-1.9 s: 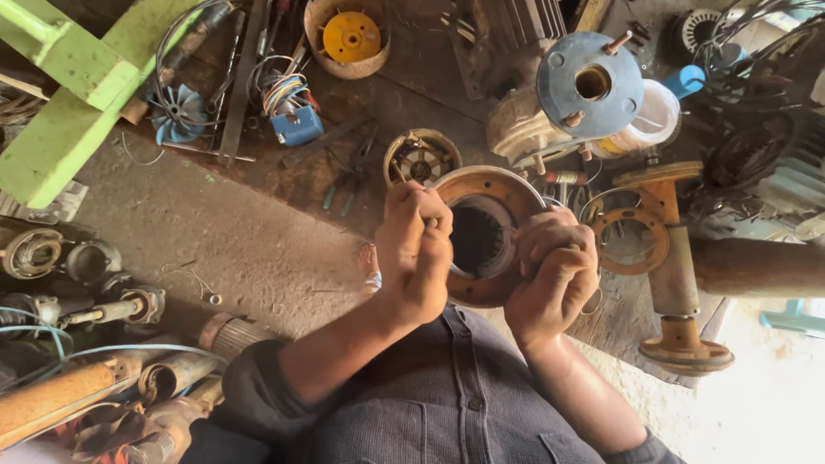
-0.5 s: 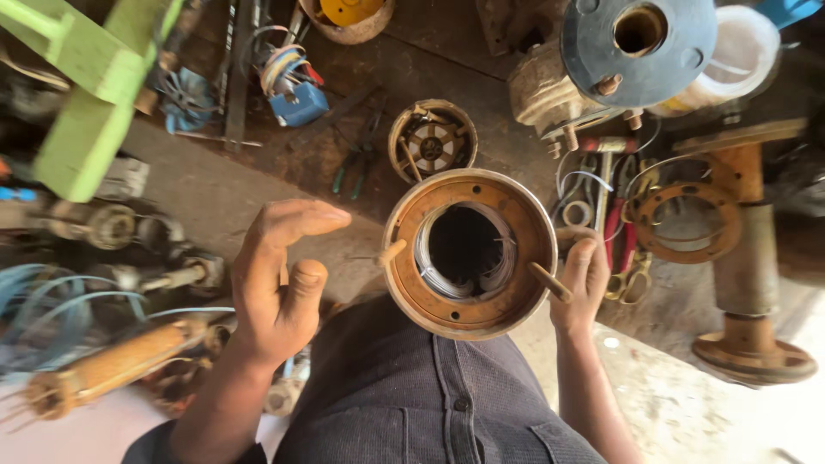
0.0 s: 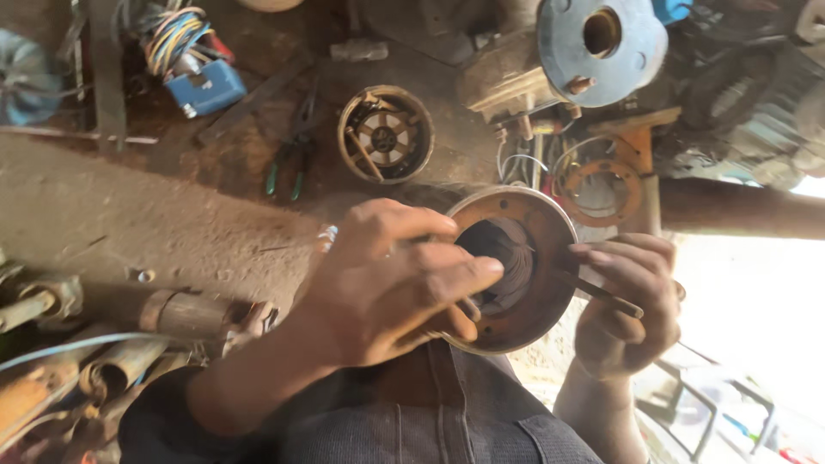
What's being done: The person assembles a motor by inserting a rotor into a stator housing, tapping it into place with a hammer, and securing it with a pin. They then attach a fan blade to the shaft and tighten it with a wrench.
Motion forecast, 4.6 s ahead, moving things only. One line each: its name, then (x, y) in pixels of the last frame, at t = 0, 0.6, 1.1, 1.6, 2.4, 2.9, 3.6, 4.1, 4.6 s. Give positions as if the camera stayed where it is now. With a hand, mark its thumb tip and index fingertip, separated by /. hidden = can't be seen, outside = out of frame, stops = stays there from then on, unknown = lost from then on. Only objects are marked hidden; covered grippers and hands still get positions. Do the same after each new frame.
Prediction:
steel cylindrical stator housing: (500, 269) (501, 274) (473, 250) (473, 250) (453, 249) (423, 250) (434, 254) (428, 252) (422, 251)
round motor end cover with segmented bearing: (384, 134) (384, 134) (384, 134) (384, 134) (384, 134) (384, 134) (354, 132) (265, 109) (247, 106)
left hand: (484, 329)/(493, 265) (474, 306)/(468, 277) (321, 297)/(310, 242) (323, 297)/(308, 275) (312, 197)/(311, 175) (321, 144)/(314, 116) (342, 135)/(329, 144) (244, 104)/(230, 117) (200, 116)/(214, 129)
right hand: (631, 302)/(598, 257) (596, 305)/(564, 260) (615, 314)/(587, 259) (577, 301)/(553, 244) (541, 330)/(555, 277) (472, 369)/(537, 294) (483, 370)/(535, 297) (485, 370)/(532, 297) (491, 370)/(532, 293)

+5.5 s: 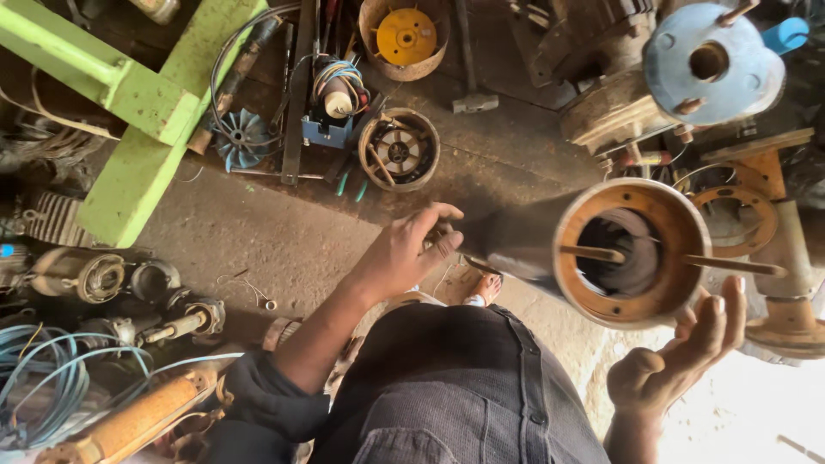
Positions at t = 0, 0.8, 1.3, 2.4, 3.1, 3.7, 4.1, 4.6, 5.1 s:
steel cylindrical stator housing: (599, 247) (615, 248) (627, 253) stops
left hand: (460, 239)/(456, 215) (588, 233)/(580, 223) (609, 243)/(579, 213) (625, 266)/(599, 241) (554, 291)/(536, 212) (483, 270)/(478, 246) (494, 305)/(485, 281) (472, 316)/(464, 294) (481, 278)/(476, 257)
right hand: (661, 360)/(718, 296) (728, 352)/(717, 285) (758, 301)/(768, 248) (728, 255)/(725, 248) (737, 308)/(752, 240) (656, 313)/(667, 288) (642, 308)/(649, 283) (638, 322)/(644, 299) (634, 330)/(644, 310)

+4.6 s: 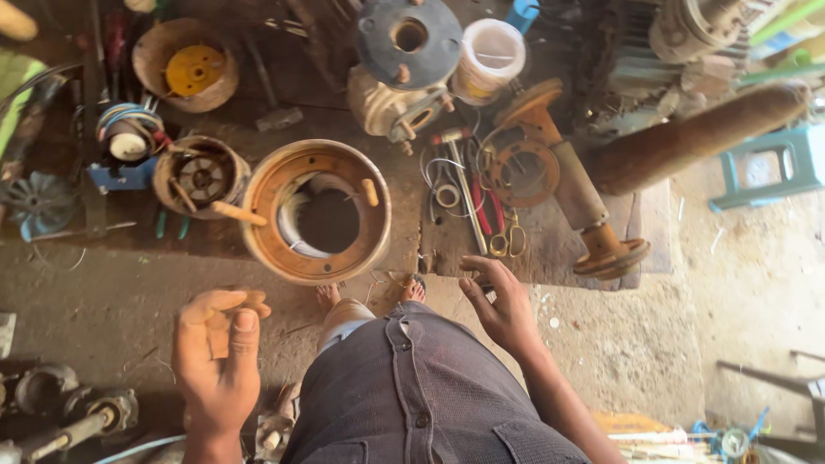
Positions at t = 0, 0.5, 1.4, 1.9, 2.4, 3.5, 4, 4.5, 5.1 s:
steel cylindrical stator housing: (316, 213) (316, 213) (322, 214) (399, 223) (462, 251) (342, 204) (328, 190) stops
flat rusty ring: (525, 173) (525, 173) (525, 173) (525, 173) (525, 173) (525, 173) (525, 173) (496, 160) (472, 183)
left hand: (249, 317)/(235, 297) (242, 275)/(238, 256) (284, 269)/(281, 242) (360, 274)/(364, 253) (354, 220)/(375, 227) (307, 95)/(296, 110) (289, 217)/(279, 197) (312, 282)/(297, 268) (324, 327)/(314, 318)
right hand: (461, 283)/(465, 260) (465, 293)/(472, 272) (286, 299)/(301, 242) (391, 288)/(430, 268) (538, 269)/(528, 261) (413, 258)/(398, 255) (511, 263)/(510, 265) (484, 188)/(491, 180) (566, 259)/(631, 239)

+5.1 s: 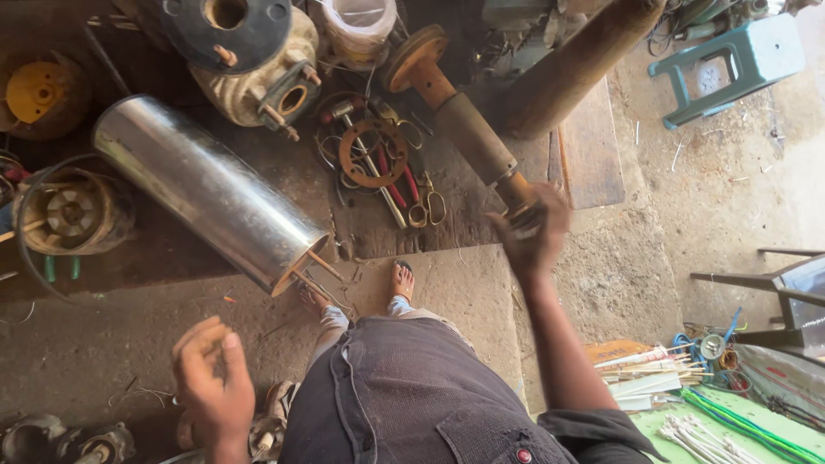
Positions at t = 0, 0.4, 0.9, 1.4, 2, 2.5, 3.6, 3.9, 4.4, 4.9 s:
rotor shaft with rusty flange: (474, 139) (474, 139) (477, 139) (476, 153) (482, 196) (483, 200) (510, 268) (510, 267) (514, 267) (513, 287)
rusty flanged end bracket: (419, 64) (419, 64) (421, 63) (417, 73) (446, 106) (443, 109) (418, 78) (441, 83) (436, 104) (436, 104)
left hand: (234, 338)/(220, 331) (324, 280)/(316, 271) (436, 169)/(422, 153) (466, 60)/(444, 71) (487, 123)/(437, 132) (486, 115)/(451, 121) (458, 80)/(421, 94) (463, 114)/(418, 88) (474, 166)/(427, 151) (470, 177)/(463, 202)
right hand: (480, 215)/(534, 182) (485, 239)/(568, 177) (482, 223)/(564, 171) (481, 237)/(556, 197) (487, 276)/(557, 242) (519, 273)/(525, 244) (560, 338)/(566, 304) (555, 340)/(541, 315) (562, 334)/(545, 311) (588, 329)/(569, 305)

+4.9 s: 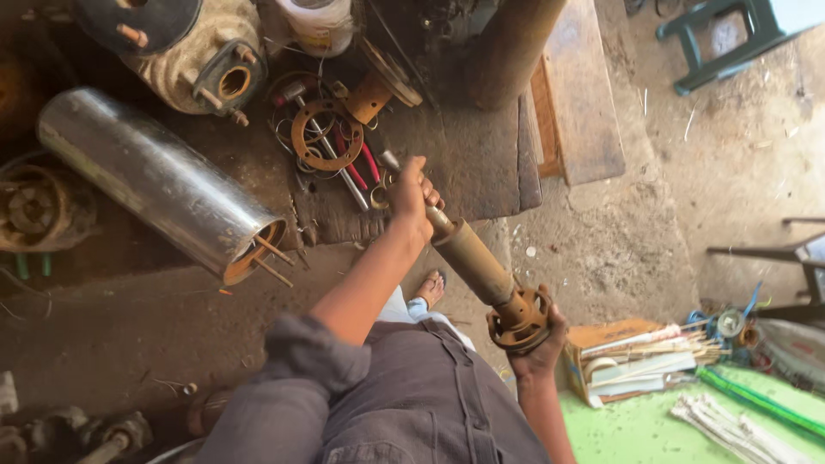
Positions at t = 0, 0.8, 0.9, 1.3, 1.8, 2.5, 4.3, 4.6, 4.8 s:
rotor shaft with rusty flange: (473, 263) (478, 126) (478, 141) (480, 153) (449, 164) (415, 176) (464, 158) stops
left hand: (423, 151)/(417, 178) (543, 54)/(512, 96) (559, 70)/(524, 87) (525, 131)/(509, 94) (480, 140)/(445, 76) (124, 340)/(109, 323) outside outside outside
right hand: (558, 303)/(541, 280) (527, 244)/(496, 236) (530, 251)/(501, 243) (556, 274)/(529, 264) (552, 214)/(560, 180) (442, 105)/(493, 22) unknown

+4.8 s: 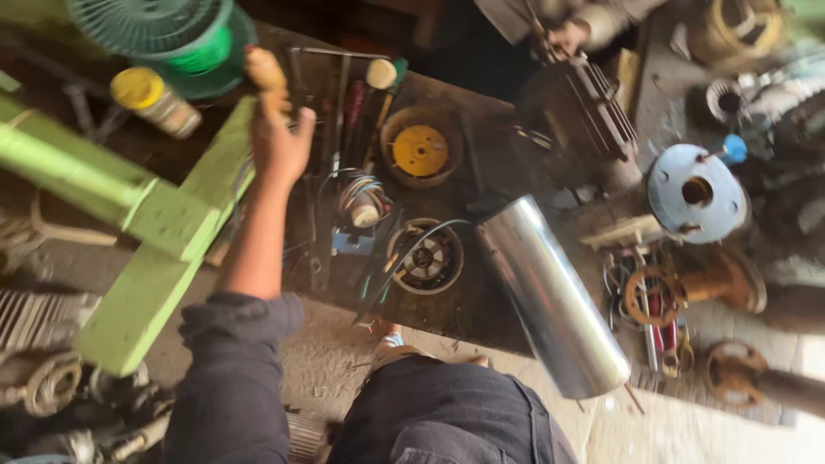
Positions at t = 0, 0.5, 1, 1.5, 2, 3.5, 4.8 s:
small oil bottle with red nozzle: (266, 72) (268, 69) (497, 234) outside outside outside outside
left hand: (314, 103)/(282, 78) (291, 57)/(258, 26) (505, 258)/(500, 216) outside outside outside outside

